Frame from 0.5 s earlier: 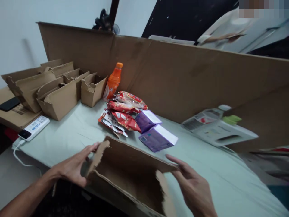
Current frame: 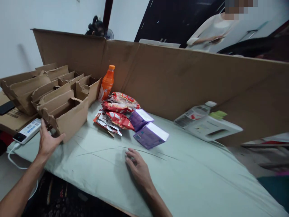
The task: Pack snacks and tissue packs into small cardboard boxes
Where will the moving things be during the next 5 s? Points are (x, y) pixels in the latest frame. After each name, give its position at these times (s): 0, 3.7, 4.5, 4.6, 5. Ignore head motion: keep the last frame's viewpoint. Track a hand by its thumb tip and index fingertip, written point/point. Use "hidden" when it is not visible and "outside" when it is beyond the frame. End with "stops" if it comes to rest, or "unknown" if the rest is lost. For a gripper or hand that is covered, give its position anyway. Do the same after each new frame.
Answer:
small cardboard box: hidden (84, 142) (111, 167) (118, 169) (125, 159)
large colorful snack bag: (124, 100) (152, 60) (118, 145) (124, 149) (113, 153)
right hand: (127, 157)/(125, 154) (153, 81)/(153, 79) (151, 151)/(163, 165) (151, 156)/(159, 166) (134, 165)/(127, 164)

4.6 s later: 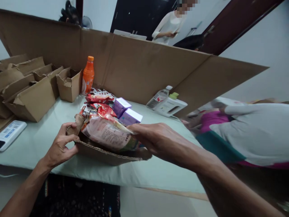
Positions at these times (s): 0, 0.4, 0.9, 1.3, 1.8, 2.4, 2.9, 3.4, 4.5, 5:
small cardboard box: (106, 152) (112, 141) (117, 134) (121, 133) (116, 128) (233, 143) (218, 119) (202, 119) (189, 119) (189, 119)
small cardboard box: (70, 84) (70, 84) (70, 84) (70, 84) (70, 84) (70, 84) (70, 84) (70, 84) hidden (120, 146)
large colorful snack bag: (108, 133) (100, 139) (114, 142) (114, 142) hidden hidden hidden hidden hidden hidden
left hand: (77, 142)/(81, 143) (81, 142)/(86, 139) (87, 144)/(93, 130) (91, 137)/(95, 121) (89, 140)/(100, 127) (164, 140)/(176, 141) (195, 127)/(198, 121) (165, 157)/(176, 155) unknown
right hand: (130, 134)/(135, 140) (119, 146)/(113, 146) (134, 127)/(126, 122) (139, 137)/(128, 133) (123, 157)/(118, 132) (206, 176)/(213, 157) (200, 122)/(205, 122) (201, 124)/(200, 116) (126, 149)/(122, 146) (132, 119)/(136, 111)

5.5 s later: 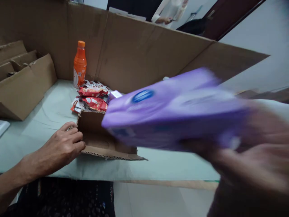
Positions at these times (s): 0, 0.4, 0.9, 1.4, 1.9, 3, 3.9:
small cardboard box: (104, 139) (102, 140) (106, 135) (106, 135) (102, 143) (103, 133) (99, 127)
purple tissue pack: (174, 112) (88, 134) (89, 132) (89, 132) (89, 132) (89, 132) hidden
purple tissue pack: (115, 96) (115, 96) (115, 96) (144, 84) (115, 133) (110, 130) hidden
left hand: (84, 142)/(80, 150) (76, 147)/(78, 151) (76, 149)/(84, 145) (76, 149)/(83, 146) (76, 147)/(80, 146) (78, 138)/(77, 118) (73, 138)/(84, 126)
right hand: (181, 133)/(188, 101) (93, 140)/(95, 133) (117, 97)/(118, 93) (137, 90)/(138, 84) (120, 139)/(112, 127) (134, 134)/(122, 131) (110, 148)/(103, 127)

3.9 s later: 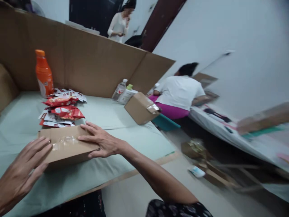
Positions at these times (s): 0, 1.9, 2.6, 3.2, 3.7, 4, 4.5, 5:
small cardboard box: (67, 145) (158, 136) stops
small cardboard box: hidden outside (61, 178) (71, 172) (75, 166) (77, 163) (78, 167) (80, 169)
red snack bag: (60, 101) (60, 101) (60, 101) (60, 101) (61, 100) (68, 84) (65, 159) (69, 154)
left hand: (44, 163)/(55, 146) outside outside/(11, 201) (7, 196)/(21, 198) unknown
right hand: (88, 160)/(78, 140) (100, 160)/(97, 157) (59, 199)/(46, 180) (81, 132)/(74, 131) (73, 97)/(68, 98) (87, 97)/(86, 95) (92, 159)/(88, 169) (101, 157)/(96, 165)

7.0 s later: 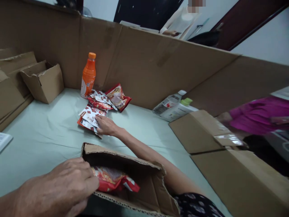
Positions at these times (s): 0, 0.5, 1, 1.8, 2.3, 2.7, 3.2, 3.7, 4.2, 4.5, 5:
small cardboard box: (126, 180) (127, 186) (125, 189) (127, 189) (129, 185) (128, 196) (119, 199) (121, 189) (123, 190) (128, 199) (122, 183)
flat white snack pouch: (93, 116) (209, 128) outside (120, 176) stops
flat white snack pouch: hidden (98, 125) (98, 125) (98, 125) (98, 115) (102, 130) (115, 175) (101, 164) (109, 169) (116, 173) (116, 173)
left hand: (84, 194)/(95, 197) (83, 187)/(87, 205) (85, 189)/(87, 199) (85, 193)/(94, 200) (82, 196)/(100, 196) (82, 192)/(89, 195) (83, 195)/(91, 199) (80, 191)/(87, 195) (81, 186)/(90, 189) (67, 184)/(78, 177) (67, 173)/(66, 149)
right hand: (98, 129)/(94, 121) (184, 157)/(176, 164) outside (142, 157)/(125, 153) (107, 125)/(100, 121) unknown

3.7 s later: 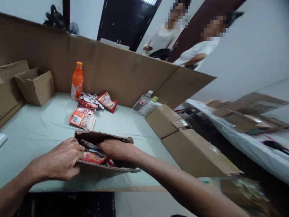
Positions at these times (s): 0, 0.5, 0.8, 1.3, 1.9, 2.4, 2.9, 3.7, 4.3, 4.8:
small cardboard box: (105, 154) (105, 153) (107, 152) (104, 148) (107, 149) (107, 149) (109, 149) (141, 127) (153, 118) (152, 118)
flat white snack pouch: (92, 147) (96, 144) (101, 144) (101, 144) (101, 144) hidden hidden hidden hidden hidden
left hand: (76, 163)/(82, 165) (76, 158)/(84, 160) (67, 155)/(75, 149) (66, 150)/(64, 133) (78, 150)/(83, 137) (80, 148)/(88, 142) (84, 146)/(93, 141) (96, 152)/(100, 147) (97, 159)/(101, 151) (54, 105)/(52, 94)
right hand: (102, 150)/(101, 155) (111, 146)/(100, 143) (139, 147)/(125, 148) (120, 142)/(113, 139) (134, 138)/(130, 129) (121, 173)/(113, 149) (119, 176)/(109, 150) unknown

